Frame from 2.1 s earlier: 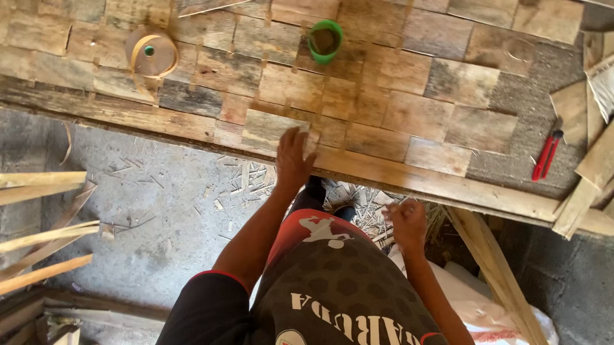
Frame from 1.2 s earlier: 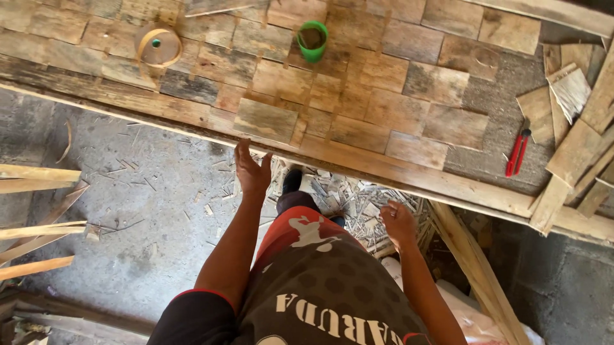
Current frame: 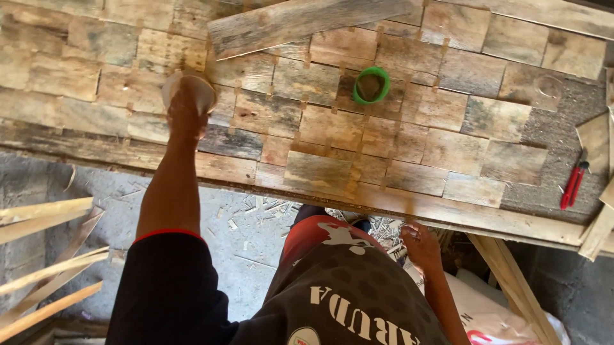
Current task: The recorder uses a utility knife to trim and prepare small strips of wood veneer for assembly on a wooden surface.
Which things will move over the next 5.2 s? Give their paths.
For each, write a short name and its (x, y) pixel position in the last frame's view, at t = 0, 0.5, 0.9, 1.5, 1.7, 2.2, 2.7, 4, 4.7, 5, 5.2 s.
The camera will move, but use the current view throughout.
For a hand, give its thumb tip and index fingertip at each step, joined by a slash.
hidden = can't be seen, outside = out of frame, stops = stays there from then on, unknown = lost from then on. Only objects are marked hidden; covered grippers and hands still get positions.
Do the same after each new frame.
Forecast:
brown paper tape roll: (188, 93) (274, 143) (365, 166) (342, 132) (334, 133) (324, 134) stops
rectangular wood veneer tile: (514, 162) (514, 162) (514, 162) (514, 162) (514, 162) (514, 162) (496, 168) (496, 171) outside (580, 195) (519, 183)
left hand: (209, 112)/(184, 79) (280, 161)/(260, 123) (360, 191)/(364, 164) (334, 154)/(343, 124) (327, 154)/(336, 130) (368, 171)/(370, 149) (393, 172)/(406, 161) (393, 172)/(405, 162) (391, 170)/(410, 152) stops
right hand: (403, 230)/(406, 224) (405, 225)/(406, 218) (461, 211)/(465, 207) (499, 194)/(520, 187) (494, 189)/(519, 181) (453, 190)/(475, 147) (448, 186)/(468, 141) (446, 187)/(458, 145) (509, 193)/(519, 153) (514, 186)/(496, 170) (478, 178)/(476, 173)

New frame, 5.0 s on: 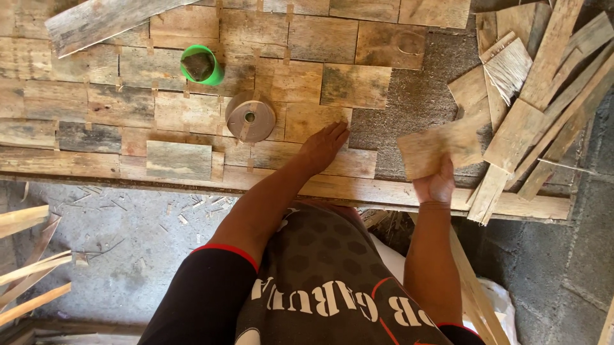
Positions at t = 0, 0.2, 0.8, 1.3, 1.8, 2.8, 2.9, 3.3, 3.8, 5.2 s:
rectangular wood veneer tile: (440, 147) (414, 144) (389, 128) (385, 127) (386, 126) (388, 121) (388, 122) (384, 122) (376, 123) (278, 168)
red utility knife: (454, 141) (454, 141) (454, 141) (454, 141) (454, 141) (454, 141) (454, 141) (454, 141) (454, 141) (423, 141)
left hand: (334, 147)/(347, 129) (334, 147)/(347, 129) (334, 147)/(350, 129) (334, 148)/(351, 130) (335, 148)/(352, 130) (336, 147)/(352, 130) (337, 147)/(352, 130) (337, 147)/(351, 130) (339, 150)/(348, 131) (310, 140)/(325, 115)
right hand: (444, 151)/(434, 137) (421, 147)/(423, 142) (389, 142)/(390, 143) (388, 141)/(388, 139) (387, 140)/(387, 141) (412, 140)/(417, 138) (411, 139)/(415, 138) (409, 142)/(416, 138) (404, 147)/(405, 137) (433, 149)/(443, 152)

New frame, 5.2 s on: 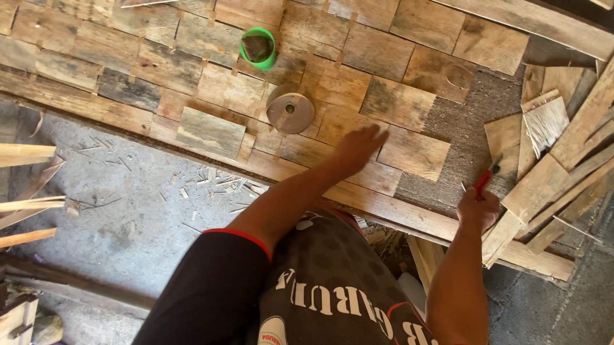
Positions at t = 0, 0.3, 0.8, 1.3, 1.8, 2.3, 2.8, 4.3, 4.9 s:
brown paper tape roll: (290, 110) (305, 116) (321, 117) stops
red utility knife: (485, 178) (491, 198) (502, 194) (514, 181) (461, 190) (440, 147) (426, 142) (388, 162) (381, 163)
left hand: (363, 149)/(386, 130) (294, 111)/(285, 96) (273, 102)/(275, 109) (176, 66)/(187, 66) (323, 122)/(327, 114) (364, 179)/(375, 174) (370, 170)/(378, 163) (362, 154)/(374, 140) (360, 153)/(375, 141)
right hand: (471, 188)/(479, 193) (482, 200)/(483, 202) (492, 199)/(490, 198) (499, 192)/(500, 186) (446, 198)/(461, 185) (399, 159)/(408, 157) (387, 154)/(399, 152) (405, 177)/(400, 161) (396, 180)/(392, 161)

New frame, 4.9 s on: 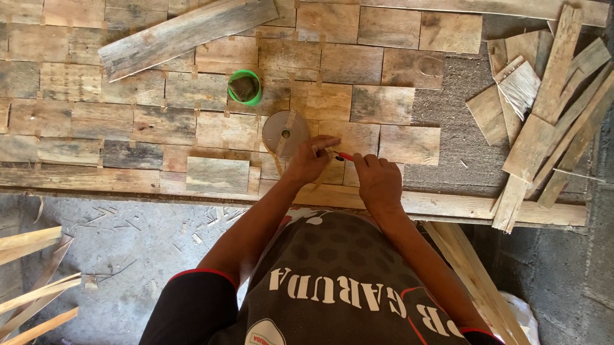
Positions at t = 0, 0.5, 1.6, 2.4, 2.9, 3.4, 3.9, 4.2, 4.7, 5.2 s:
red utility knife: (346, 157) (378, 166) (382, 159) (355, 156) (352, 156) (350, 157) (355, 159) (374, 163) (371, 155) (356, 151)
left hand: (329, 155)/(339, 140) (329, 138)/(331, 114) (327, 140)/(332, 136) (331, 154)/(333, 135) (331, 153)/(334, 139) (332, 155)/(336, 141) (337, 155)/(342, 135) (341, 143)/(337, 135) (336, 145)/(336, 131) (332, 149)/(336, 135)
right hand: (366, 170)/(357, 154) (397, 179)/(390, 166) (395, 172)/(393, 160) (375, 165)/(368, 153) (373, 165)/(365, 152) (371, 167)/(362, 154) (371, 172)/(365, 159) (392, 176)/(385, 163) (387, 166)/(384, 154) (376, 160)/(369, 148)

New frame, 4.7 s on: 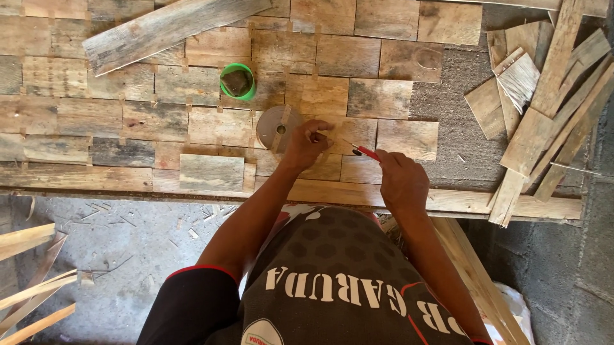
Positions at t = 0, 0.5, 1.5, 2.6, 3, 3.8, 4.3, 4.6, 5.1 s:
red utility knife: (366, 152) (351, 148) (344, 148) (354, 152) (349, 150) (345, 150) (349, 151) (364, 156) (373, 156)
left hand: (332, 141)/(331, 127) (328, 145)/(331, 131) (331, 145)/(335, 133) (325, 144)/(326, 134) (324, 146)/(328, 130) (329, 147)/(333, 134) (330, 143)/(337, 127) (329, 135)/(328, 129) (309, 89)/(306, 84)
right hand: (383, 163)/(380, 151) (372, 157)/(365, 146) (365, 159)/(356, 146) (372, 161)/(367, 150) (368, 158)/(362, 147) (365, 160)/(359, 148) (367, 164)/(361, 150) (381, 168)/(377, 156) (390, 168)/(386, 156)

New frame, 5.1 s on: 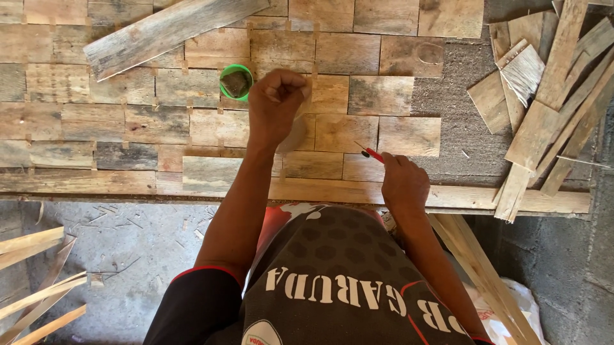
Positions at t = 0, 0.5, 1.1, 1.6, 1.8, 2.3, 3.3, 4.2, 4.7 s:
red utility knife: (373, 154) (387, 148) (390, 145) (366, 149) (364, 149) (362, 149) (350, 152) (373, 151) (360, 151)
left hand: (305, 89)/(303, 84) (337, 154)/(340, 142) (335, 143)/(334, 120) (336, 142)/(340, 131) (336, 145)/(343, 129) (338, 147)/(343, 130) (337, 147)/(345, 130) (332, 142)/(331, 120) (333, 147)/(336, 131)
right hand: (390, 166)/(386, 155) (400, 160)/(400, 151) (402, 156)/(401, 142) (383, 160)/(379, 146) (380, 158)/(376, 146) (379, 158)/(375, 146) (371, 164)/(361, 150) (387, 161)/(386, 149) (376, 161)/(373, 149)

